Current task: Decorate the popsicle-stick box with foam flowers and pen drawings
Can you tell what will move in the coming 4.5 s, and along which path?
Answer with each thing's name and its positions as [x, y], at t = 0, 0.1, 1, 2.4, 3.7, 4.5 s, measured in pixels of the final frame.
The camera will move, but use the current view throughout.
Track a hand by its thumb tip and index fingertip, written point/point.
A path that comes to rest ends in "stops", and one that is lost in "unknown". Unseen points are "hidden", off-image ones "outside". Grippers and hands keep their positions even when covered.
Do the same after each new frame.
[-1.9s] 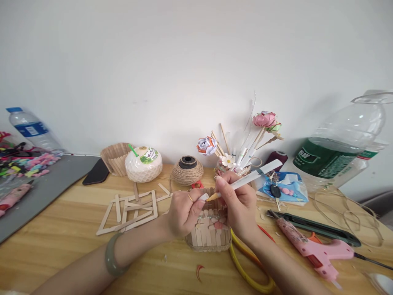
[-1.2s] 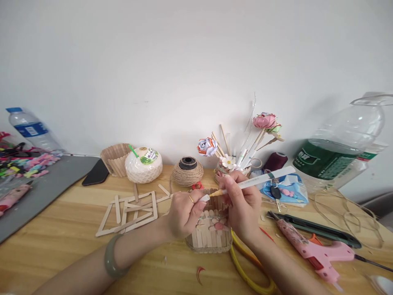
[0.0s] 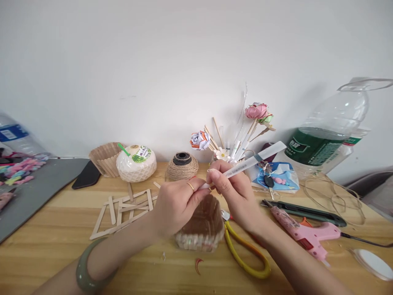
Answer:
popsicle-stick box: [200, 224] [200, 224] [200, 224] [206, 237] [204, 207] [204, 208]
white marker with yellow tip: [246, 165] [248, 165] [214, 187] [239, 207] [233, 194] [233, 198]
white marker cap: [204, 187] [203, 186] [186, 206] hidden hidden hidden
left hand: [207, 187]/[209, 191] [207, 185]/[208, 191] [209, 199]/[208, 197] [197, 288]/[211, 268] [203, 175]/[199, 182] [199, 214]/[209, 196]
right hand: [209, 168]/[212, 191] [211, 167]/[212, 189] [270, 98]/[267, 169] [228, 180]/[234, 193] [214, 190]/[211, 183] [214, 191]/[212, 182]

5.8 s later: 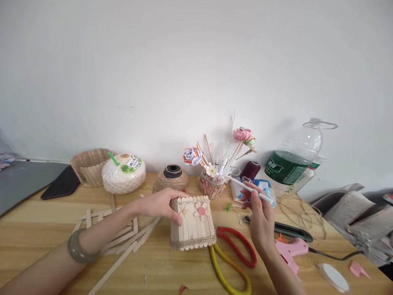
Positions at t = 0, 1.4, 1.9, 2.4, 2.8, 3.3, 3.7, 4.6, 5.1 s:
popsicle-stick box: [193, 222] [194, 224] [194, 229] stops
white marker with yellow tip: [251, 189] hidden hidden hidden [252, 199] [229, 170] [225, 166] [227, 163] hidden
left hand: [185, 230]/[196, 208] [188, 230]/[194, 210] [187, 235]/[197, 209] [185, 237]/[197, 210] [186, 241]/[197, 213] stops
right hand: [252, 189]/[243, 185] [243, 233]/[230, 236] unknown

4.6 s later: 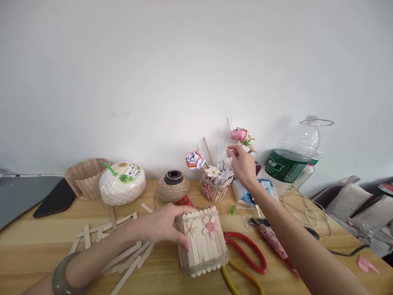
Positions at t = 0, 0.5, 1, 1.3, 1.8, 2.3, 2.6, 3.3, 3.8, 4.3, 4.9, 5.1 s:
white marker with orange tip and pink band: hidden hidden hidden hidden hidden hidden hidden [219, 162] [274, 167] [240, 219] [256, 250] [263, 262]
left hand: [195, 255]/[204, 222] [195, 253]/[203, 221] [195, 252]/[204, 221] [194, 252]/[203, 220] [194, 251]/[203, 221] [195, 253]/[203, 220] [196, 255]/[203, 220] [196, 259]/[202, 221] [197, 262]/[204, 225] [198, 264]/[205, 225] [196, 262]/[205, 223] [196, 260]/[204, 223]
right hand: [226, 154]/[225, 152] [223, 177]/[215, 174] [223, 171]/[214, 173] [220, 166]/[214, 167] [221, 172]/[216, 172] [212, 169]/[213, 166] [211, 170]/[210, 165] [214, 156]/[216, 157] [276, 137]/[270, 141] [236, 210]/[230, 222] [232, 207]/[222, 216] [235, 211]/[226, 229]

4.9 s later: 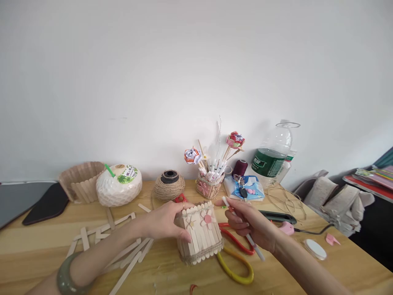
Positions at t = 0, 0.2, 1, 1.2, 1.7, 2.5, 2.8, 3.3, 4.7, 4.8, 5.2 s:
white marker with orange tip and pink band: [244, 230] [251, 240] [268, 251] [271, 221] [240, 209] [224, 205] [223, 206] [223, 205] [225, 213] stops
left hand: [195, 244]/[201, 214] [195, 243]/[200, 214] [194, 242]/[199, 212] [194, 242]/[199, 214] [195, 241]/[203, 209] [198, 233]/[199, 214] [197, 232]/[198, 214] [196, 235]/[197, 214] [197, 240]/[203, 210] stops
right hand: [223, 197]/[216, 207] [226, 201]/[219, 219] [236, 229]/[238, 231] [237, 215]/[230, 206] [204, 199]/[214, 211] [189, 201]/[203, 213] [188, 203]/[201, 214] [190, 200]/[202, 212] [190, 204]/[202, 218] stops

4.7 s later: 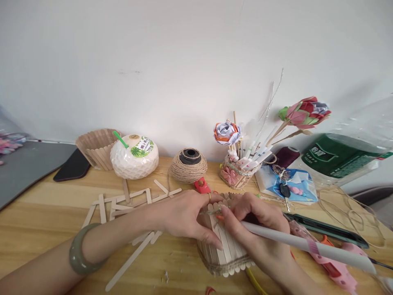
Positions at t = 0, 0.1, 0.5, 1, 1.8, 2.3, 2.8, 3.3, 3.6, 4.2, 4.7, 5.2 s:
white marker with orange tip and pink band: [289, 239] [288, 239] [285, 237] [284, 237] [293, 236] [307, 240] [293, 234] [292, 233] [295, 234] [297, 232] [304, 241] [300, 238]
right hand: [221, 205]/[239, 230] [220, 205]/[239, 230] [219, 206]/[237, 230] [218, 208]/[239, 231] [225, 206]/[247, 228] [234, 203]/[253, 227] [226, 205]/[245, 228] [225, 203]/[243, 225] [227, 202]/[246, 224] [230, 203]/[250, 227] [233, 207]/[255, 236] [232, 206]/[253, 234]

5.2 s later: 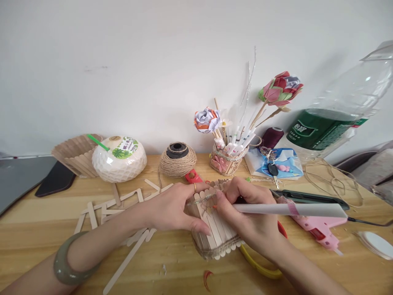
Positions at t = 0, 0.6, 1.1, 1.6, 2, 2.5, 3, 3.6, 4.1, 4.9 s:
white marker with orange tip and pink band: [278, 209] [282, 209] [282, 206] [287, 220] [276, 223] [276, 222] [275, 221] [274, 226] [272, 233] [273, 231]
left hand: [213, 237]/[223, 192] [212, 235]/[222, 193] [211, 235]/[222, 193] [213, 232]/[217, 194] [209, 230]/[218, 189] [210, 228]/[218, 189] [211, 228]/[218, 192] [214, 230]/[218, 190] [212, 229]/[217, 192] [210, 228]/[216, 194]
right hand: [216, 191]/[237, 213] [220, 193]/[241, 214] [219, 192]/[241, 214] [217, 200]/[242, 217] [210, 200]/[234, 222] [212, 199]/[238, 221] [214, 198]/[238, 218] [208, 201]/[230, 221] [204, 204]/[224, 224] [208, 201]/[231, 222]

